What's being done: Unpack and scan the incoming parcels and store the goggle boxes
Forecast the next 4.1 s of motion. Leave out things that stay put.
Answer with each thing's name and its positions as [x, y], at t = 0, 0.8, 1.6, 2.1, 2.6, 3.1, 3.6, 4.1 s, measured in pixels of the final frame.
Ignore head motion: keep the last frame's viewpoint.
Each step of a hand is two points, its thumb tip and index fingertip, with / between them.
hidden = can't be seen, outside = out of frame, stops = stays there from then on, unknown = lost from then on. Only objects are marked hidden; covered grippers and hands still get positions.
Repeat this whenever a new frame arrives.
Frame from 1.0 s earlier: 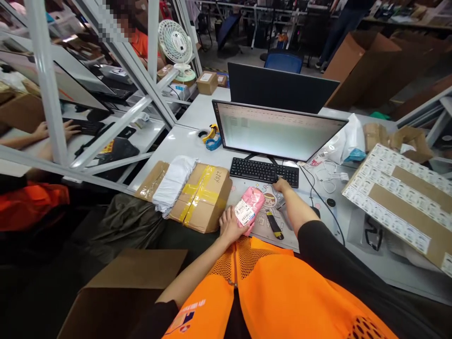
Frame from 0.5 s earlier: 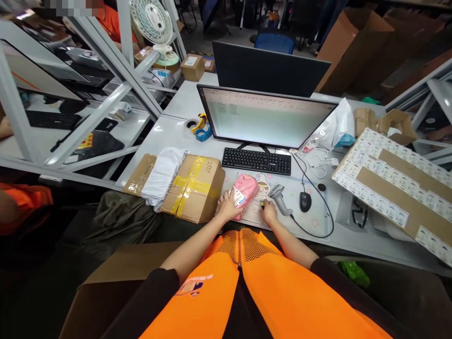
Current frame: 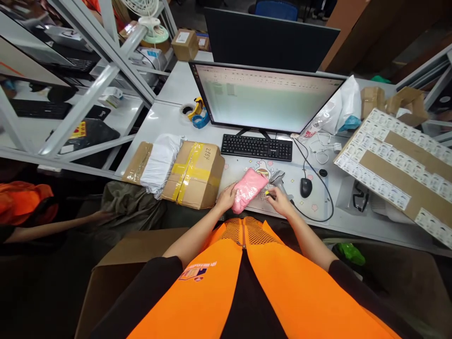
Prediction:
pink plastic mailer bag: [248, 189] [247, 190] [245, 197] [246, 197] [244, 199] [245, 200] [249, 199] [245, 191]
black and yellow utility knife: [269, 193] [292, 171] hidden hidden hidden hidden hidden hidden
left hand: [236, 188]/[238, 183] [232, 191]/[235, 188] [248, 192]/[241, 186] [254, 189]/[250, 188] [250, 184]/[245, 182] [249, 184]/[249, 174] [243, 175]/[243, 181] [239, 183]/[236, 171]
right hand: [266, 197]/[264, 191] [289, 174]/[290, 171] [258, 196]/[255, 188] [256, 197]/[253, 187] [259, 198]/[254, 195] [258, 188]/[265, 179] [265, 188]/[263, 187] [256, 191]/[259, 174]

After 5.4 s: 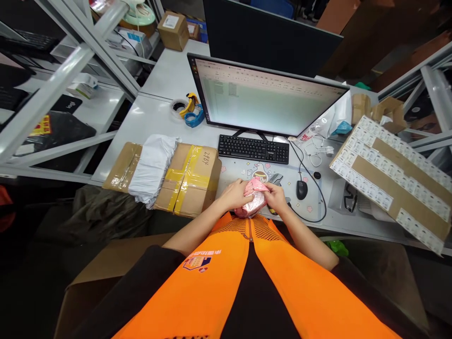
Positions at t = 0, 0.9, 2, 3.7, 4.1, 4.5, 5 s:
pink plastic mailer bag: [253, 197] [257, 203] [252, 203] [255, 203] [254, 211] [254, 213] [253, 215]
black and yellow utility knife: hidden [278, 212] hidden [272, 188] [292, 178] [295, 180] [287, 191]
left hand: [250, 197]/[249, 187] [255, 203]/[257, 197] [249, 195]/[248, 197] [248, 195]/[250, 186] [250, 196]/[254, 198] [249, 196]/[252, 199] [251, 194]/[247, 200]
right hand: [262, 190]/[257, 187] [274, 206]/[265, 204] [252, 195]/[253, 191] [274, 189]/[273, 184] [290, 180]/[302, 182] [287, 192]/[296, 188] [282, 193]/[291, 192]

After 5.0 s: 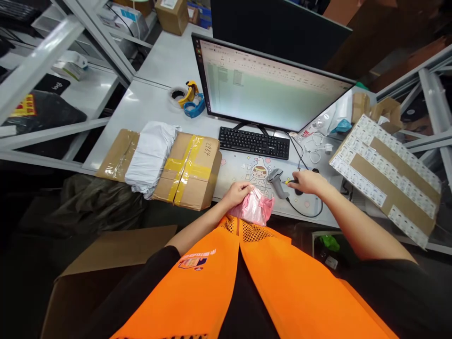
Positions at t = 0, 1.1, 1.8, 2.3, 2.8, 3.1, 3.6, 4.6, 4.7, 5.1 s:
pink plastic mailer bag: [255, 206] [248, 190] [245, 189] [242, 188] [242, 190] [237, 194] [236, 192] [244, 190] [244, 191] [242, 186]
black and yellow utility knife: [292, 181] [271, 183] [260, 196] [262, 183] [262, 184] [270, 183] stops
left hand: [253, 184]/[248, 191] [244, 172]/[239, 179] unknown
right hand: [283, 185]/[293, 184] [263, 181]/[262, 180] [260, 194]/[267, 194] [262, 185]/[265, 182] [257, 183]/[256, 175] [245, 190]/[242, 181] [246, 191]/[246, 192] [257, 189]/[255, 185] [257, 189]/[256, 185] [259, 185]/[261, 182]

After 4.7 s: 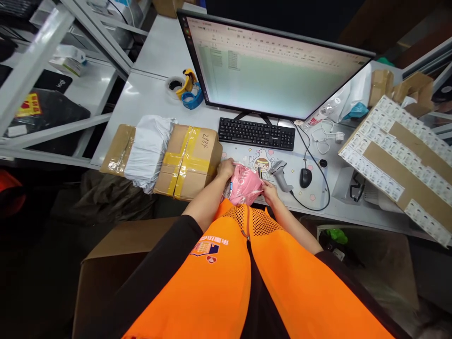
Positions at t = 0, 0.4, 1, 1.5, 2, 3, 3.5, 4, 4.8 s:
pink plastic mailer bag: [244, 186] [241, 181] [247, 191] [245, 190] [251, 191] [249, 183] [253, 181] [252, 184] [245, 168]
black and yellow utility knife: [260, 174] [260, 174] [268, 175] [245, 197] [270, 184] [276, 193] [276, 193] [276, 193] hidden
left hand: [237, 167]/[235, 164] [234, 178]/[234, 168] [246, 201]/[242, 177] [246, 205]/[243, 178] [245, 192]/[247, 178] [237, 172]/[235, 177] [244, 174]/[244, 168] [259, 177]/[254, 175] [234, 173]/[230, 175]
right hand: [258, 184]/[257, 180] [260, 180]/[262, 176] [272, 179]/[273, 174] [248, 194]/[255, 193] [272, 185]/[275, 186] [249, 201]/[252, 206] [256, 194]/[260, 191] [266, 181]/[261, 187] [259, 178]/[261, 184]

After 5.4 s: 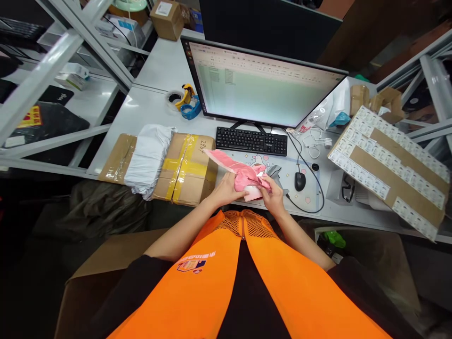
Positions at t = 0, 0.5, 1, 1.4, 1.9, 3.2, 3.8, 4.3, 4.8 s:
pink plastic mailer bag: [246, 177] [249, 172] [252, 175] [257, 187] [259, 189] [260, 191] [259, 191] [259, 187] [255, 188]
orange and white goggle box: [252, 192] [250, 188] [253, 192] [251, 200] [254, 202] [256, 204] [255, 203] [252, 200] [248, 201]
black and yellow utility knife: hidden hidden hidden hidden [275, 182] [273, 193] [273, 193] [290, 179] [275, 185]
left hand: [246, 190]/[240, 175] [243, 177]/[237, 176] [244, 183]/[240, 168] [247, 189]/[253, 182] [251, 193]/[258, 182] [253, 190]/[259, 185] [253, 190]/[257, 189] [250, 183]/[251, 185] [247, 188]/[245, 184]
right hand: [258, 185]/[259, 178] [259, 184]/[270, 170] [262, 183]/[263, 173] [270, 188]/[266, 182] [281, 182]/[279, 180] [272, 195]/[275, 192] [271, 196]/[272, 192] [288, 184]/[287, 185] [275, 181]/[268, 179]

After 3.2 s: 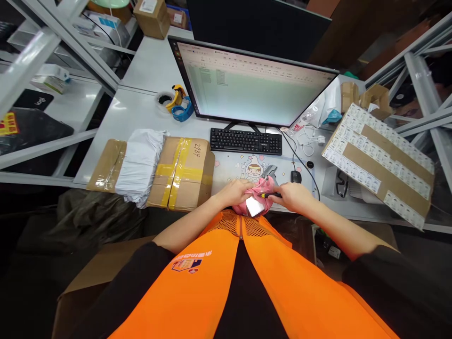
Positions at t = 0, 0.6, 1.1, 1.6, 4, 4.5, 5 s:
orange and white goggle box: [254, 206] [253, 206] [250, 202] [247, 204] [252, 179] [244, 193] [241, 197]
black and yellow utility knife: [271, 195] [271, 195] [287, 180] [272, 185] [259, 193] stops
gray corded barcode scanner: [270, 173] [270, 173] [270, 173] [270, 173] [270, 173] [271, 174] [287, 175]
left hand: [251, 193]/[256, 188] [251, 193]/[255, 192] [247, 186]/[248, 187] [244, 191]/[243, 187] [234, 179]/[238, 176] [224, 200]/[230, 194] [224, 204]/[228, 197]
right hand: [270, 197]/[272, 193] [269, 198]/[270, 194] [285, 185]/[284, 186] [272, 182]/[265, 180] unknown

